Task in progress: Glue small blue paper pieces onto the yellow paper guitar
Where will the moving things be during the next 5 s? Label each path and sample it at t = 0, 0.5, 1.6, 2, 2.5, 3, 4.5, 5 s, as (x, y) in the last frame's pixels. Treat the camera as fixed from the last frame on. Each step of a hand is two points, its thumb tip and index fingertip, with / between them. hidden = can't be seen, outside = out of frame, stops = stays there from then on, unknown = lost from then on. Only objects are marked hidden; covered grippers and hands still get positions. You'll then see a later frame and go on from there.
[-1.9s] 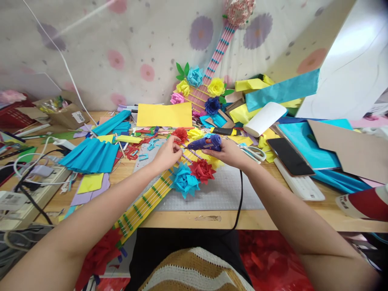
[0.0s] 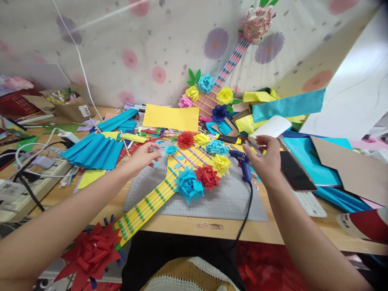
yellow paper guitar with flowers: (170, 184) (170, 184) (181, 193) (181, 187) stops
small blue paper piece: (161, 151) (155, 152) (155, 153) (153, 137) (158, 148) (165, 152) (168, 154) (170, 154)
left hand: (165, 154)/(161, 150) (161, 155)/(153, 152) (159, 156)/(154, 154) (156, 137)/(152, 136) (159, 148)/(157, 145) (164, 154)/(162, 149) (167, 157)/(163, 147) (170, 158)/(164, 147)
right hand: (242, 146)/(253, 138) (171, 154)/(170, 149) (171, 184)/(170, 185) (166, 162)/(165, 148) (170, 155)/(169, 155) (174, 154)/(171, 154) stops

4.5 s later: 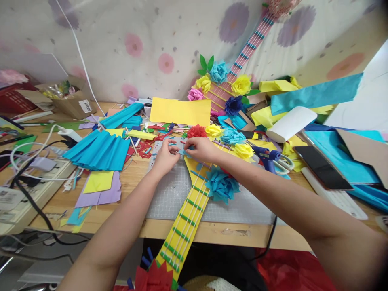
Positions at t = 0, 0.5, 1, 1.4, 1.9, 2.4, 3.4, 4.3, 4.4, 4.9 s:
blue hot glue gun: (267, 156) (267, 156) (267, 156) (267, 156) (267, 156) (267, 156) (267, 156) (269, 156) (268, 156) (285, 140)
small blue paper piece: (168, 164) (168, 164) (168, 164) (168, 164) (168, 164) (168, 164) (168, 164) (171, 163) (169, 164) (181, 157)
left hand: (180, 155)/(175, 144) (183, 155)/(176, 144) (184, 153)/(176, 142) (163, 135)/(156, 134) (165, 137)/(161, 136) (165, 136)/(162, 134) (170, 164)/(168, 159) (174, 165)/(171, 161) (173, 166)/(170, 163) (186, 160)/(177, 155)
right hand: (188, 150)/(184, 152) (188, 150)/(184, 151) (188, 149)/(183, 148) (196, 146)/(192, 145) (220, 143)/(220, 146) (216, 150)/(214, 153) (299, 137)/(276, 138) (255, 160)/(261, 157) (254, 162)/(259, 161) (274, 143)/(270, 146)

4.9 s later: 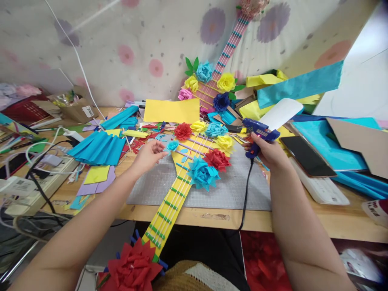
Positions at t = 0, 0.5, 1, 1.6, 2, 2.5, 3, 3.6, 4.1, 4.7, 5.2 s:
blue hot glue gun: (259, 131) (250, 135) (254, 132) (210, 150) (209, 150) (210, 149) (208, 149) (219, 145) (258, 144) (248, 148) (248, 148)
small blue paper piece: (166, 151) (181, 152) (179, 147) (180, 149) (182, 149) (183, 148) (183, 148) (185, 149) (169, 139) (160, 138) (153, 138)
left hand: (170, 153)/(163, 149) (181, 154)/(182, 154) (179, 148)/(178, 148) (182, 148)/(179, 149) (183, 148)/(180, 149) (183, 148)/(181, 149) (183, 148)/(181, 149) (185, 148)/(181, 149) (171, 137)/(168, 137) (164, 137)/(160, 138) (154, 136)/(152, 137)
right hand: (249, 134)/(249, 137) (239, 137)/(240, 141) (236, 141)/(238, 138) (204, 156)/(211, 155) (203, 157)/(211, 156) (204, 155)/(210, 154) (204, 156)/(211, 155) (210, 152)/(215, 150) (246, 147)/(249, 152) (249, 136)/(272, 122) (166, 156)/(163, 149)

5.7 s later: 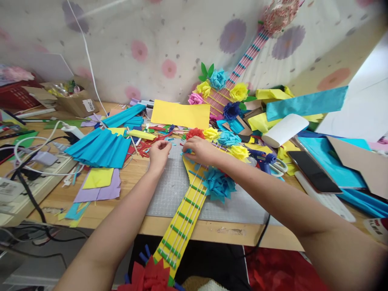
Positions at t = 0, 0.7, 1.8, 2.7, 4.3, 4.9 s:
blue hot glue gun: (264, 160) (264, 160) (264, 160) hidden (268, 160) (280, 147)
small blue paper piece: (172, 143) (181, 151) (183, 150) hidden hidden hidden
left hand: (172, 143)/(170, 144) (181, 151)/(179, 151) (174, 142)/(179, 149) (168, 117)/(163, 133) (198, 162)/(196, 155) (200, 162)/(197, 153)
right hand: (186, 155)/(184, 154) (188, 155)/(185, 153) (189, 154)/(186, 153) (242, 148)/(241, 149) (252, 163)/(259, 162) (261, 150)/(263, 152)

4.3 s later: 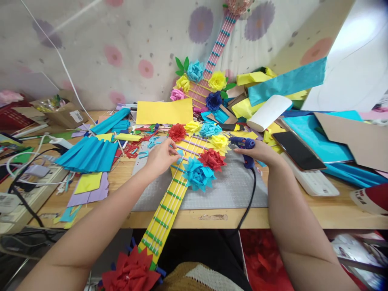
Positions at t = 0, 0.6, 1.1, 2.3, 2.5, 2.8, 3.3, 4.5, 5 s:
blue hot glue gun: (244, 145) (252, 131) (252, 128) (218, 149) (218, 149) (218, 149) (232, 139) (221, 147) (222, 146)
small blue paper piece: (180, 154) (181, 153) (181, 150) (189, 145) stops
left hand: (178, 156)/(175, 150) (180, 156)/(177, 148) (177, 152)/(178, 148) (189, 148)/(182, 135) (190, 149)/(182, 135) (189, 150)/(183, 137) (191, 148)/(184, 137) (190, 149)/(185, 137) (191, 151)/(186, 138)
right hand: (233, 151)/(242, 149) (239, 137)/(243, 139) (237, 131)/(240, 138) (210, 155)/(217, 154) (210, 155)/(216, 154) (210, 155)/(217, 154) (220, 145)/(221, 145) (212, 155)/(212, 151) (213, 154)/(213, 150)

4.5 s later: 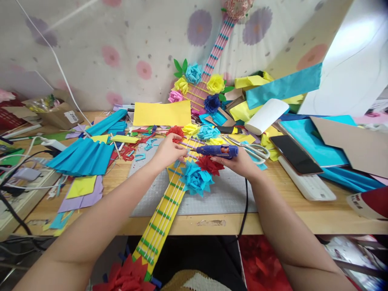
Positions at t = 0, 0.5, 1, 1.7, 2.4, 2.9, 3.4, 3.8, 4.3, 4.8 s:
blue hot glue gun: (219, 151) (220, 150) (259, 127) (240, 145) (236, 144) stops
small blue paper piece: (187, 150) (188, 149) (180, 141) (159, 140) (163, 144) (163, 145) (164, 145) (169, 142) (174, 135) (167, 138)
left hand: (188, 153)/(183, 140) (189, 155)/(184, 141) (182, 142)/(176, 132) (161, 140)/(161, 128) (166, 149)/(160, 117) (164, 148)/(154, 115) (166, 146)/(152, 115) (160, 139)/(154, 120) (172, 154)/(173, 146) (167, 163)/(172, 155)
right hand: (210, 159)/(210, 155) (211, 158)/(211, 154) (249, 128)/(245, 136) (233, 144)/(244, 140) (166, 151)/(163, 142) (168, 147)/(165, 139) (168, 146)/(166, 143) (173, 140)/(169, 140) (178, 132)/(174, 132) (170, 136)/(166, 136)

